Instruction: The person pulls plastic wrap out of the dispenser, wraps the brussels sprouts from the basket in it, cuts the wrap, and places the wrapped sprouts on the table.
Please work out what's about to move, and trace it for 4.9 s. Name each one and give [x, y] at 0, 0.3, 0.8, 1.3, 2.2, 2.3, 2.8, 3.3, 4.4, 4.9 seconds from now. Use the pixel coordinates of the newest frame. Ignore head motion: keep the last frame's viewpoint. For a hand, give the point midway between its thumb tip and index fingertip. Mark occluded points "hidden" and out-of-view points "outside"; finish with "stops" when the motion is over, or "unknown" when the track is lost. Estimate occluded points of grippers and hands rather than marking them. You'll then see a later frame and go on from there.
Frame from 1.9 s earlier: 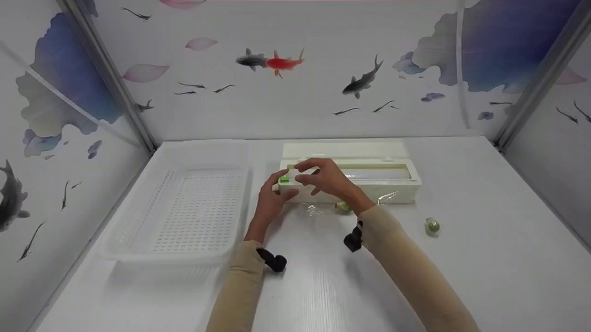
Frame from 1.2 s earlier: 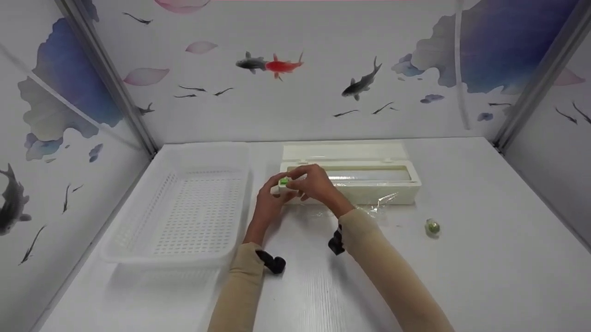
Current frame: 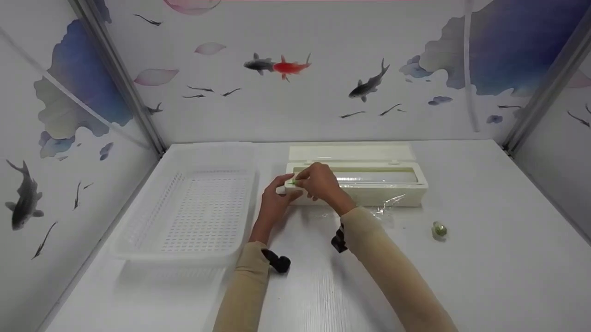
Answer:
green slide cutter: [292, 182] [296, 182] [318, 182] [356, 182] [413, 183] [413, 183] [421, 184] [420, 182] hidden hidden
sheet of clear plastic wrap: [367, 207] [367, 207] [367, 207] [367, 207] [367, 207] [367, 207] [367, 207] [367, 207] [350, 209] [355, 211]
left hand: [303, 183] [304, 184] [303, 184] [303, 184] [302, 184] [302, 184] [303, 184] [303, 185] [304, 189] [301, 196]
right hand: [299, 183] [302, 184] [322, 184] [359, 184] [418, 184] [417, 185] [426, 185] [424, 183] [415, 192] [413, 199]

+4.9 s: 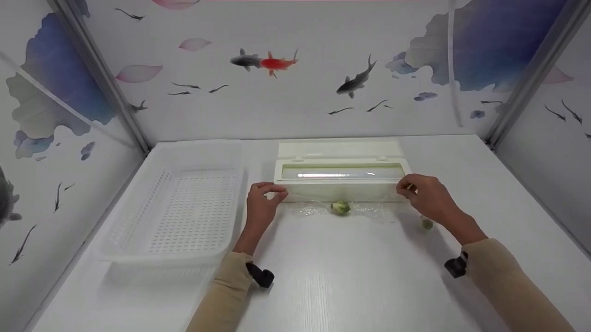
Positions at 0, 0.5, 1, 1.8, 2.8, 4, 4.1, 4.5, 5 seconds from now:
sheet of clear plastic wrap: [342, 204] [341, 207] [342, 210] [341, 213] [344, 215] [340, 214] [339, 215] [341, 220] [341, 222]
left hand: [291, 192] [292, 208] [294, 221] [292, 223] [339, 204] [341, 211] [342, 212] [345, 217] [341, 245]
right hand: [401, 193] [401, 204] [401, 212] [396, 222] [358, 204] [346, 211] [345, 210] [345, 218] [344, 219]

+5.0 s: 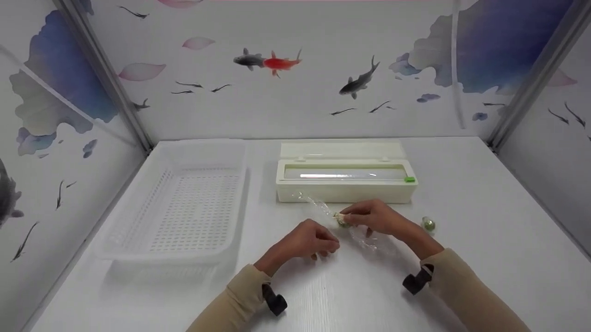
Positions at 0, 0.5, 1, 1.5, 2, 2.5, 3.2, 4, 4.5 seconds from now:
brussels sprout: [343, 220] [340, 231] [347, 243] stops
sheet of clear plastic wrap: [343, 222] [343, 237] [348, 246] [349, 245] [347, 242] [348, 237] [348, 235] [350, 230] [349, 230]
left hand: [343, 246] [343, 222] [351, 231] [348, 237] [350, 238] [351, 238] [345, 240] [349, 238] [349, 237]
right hand: [346, 219] [347, 228] [350, 235] [351, 233] [355, 238] [358, 242] [358, 240] stops

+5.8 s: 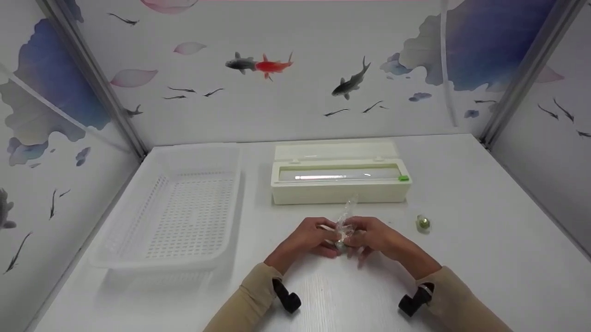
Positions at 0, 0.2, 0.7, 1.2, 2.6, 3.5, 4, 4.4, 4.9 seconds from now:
sheet of clear plastic wrap: [344, 231] [346, 230] [349, 236] [348, 236] [345, 243] stops

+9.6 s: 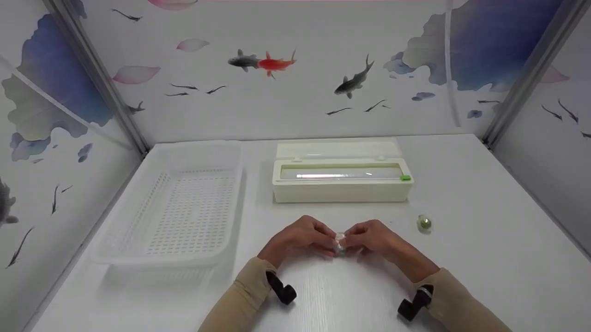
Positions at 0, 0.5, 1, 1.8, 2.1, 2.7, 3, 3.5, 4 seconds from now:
brussels sprout: [340, 244] [341, 245] [348, 242] [374, 228] [381, 231] [400, 224] [414, 222] [440, 230] [440, 240]
sheet of clear plastic wrap: [340, 243] [341, 244] [348, 240] [375, 227] [382, 229] [400, 223] [414, 221] [440, 229] [440, 239]
left hand: [341, 242] [342, 245] [344, 236] [375, 230] [384, 229] [399, 225] [413, 222] [439, 230] [439, 240]
right hand: [343, 240] [344, 239] [352, 236] [383, 222] [386, 230] [406, 223] [420, 221] [445, 228] [445, 237]

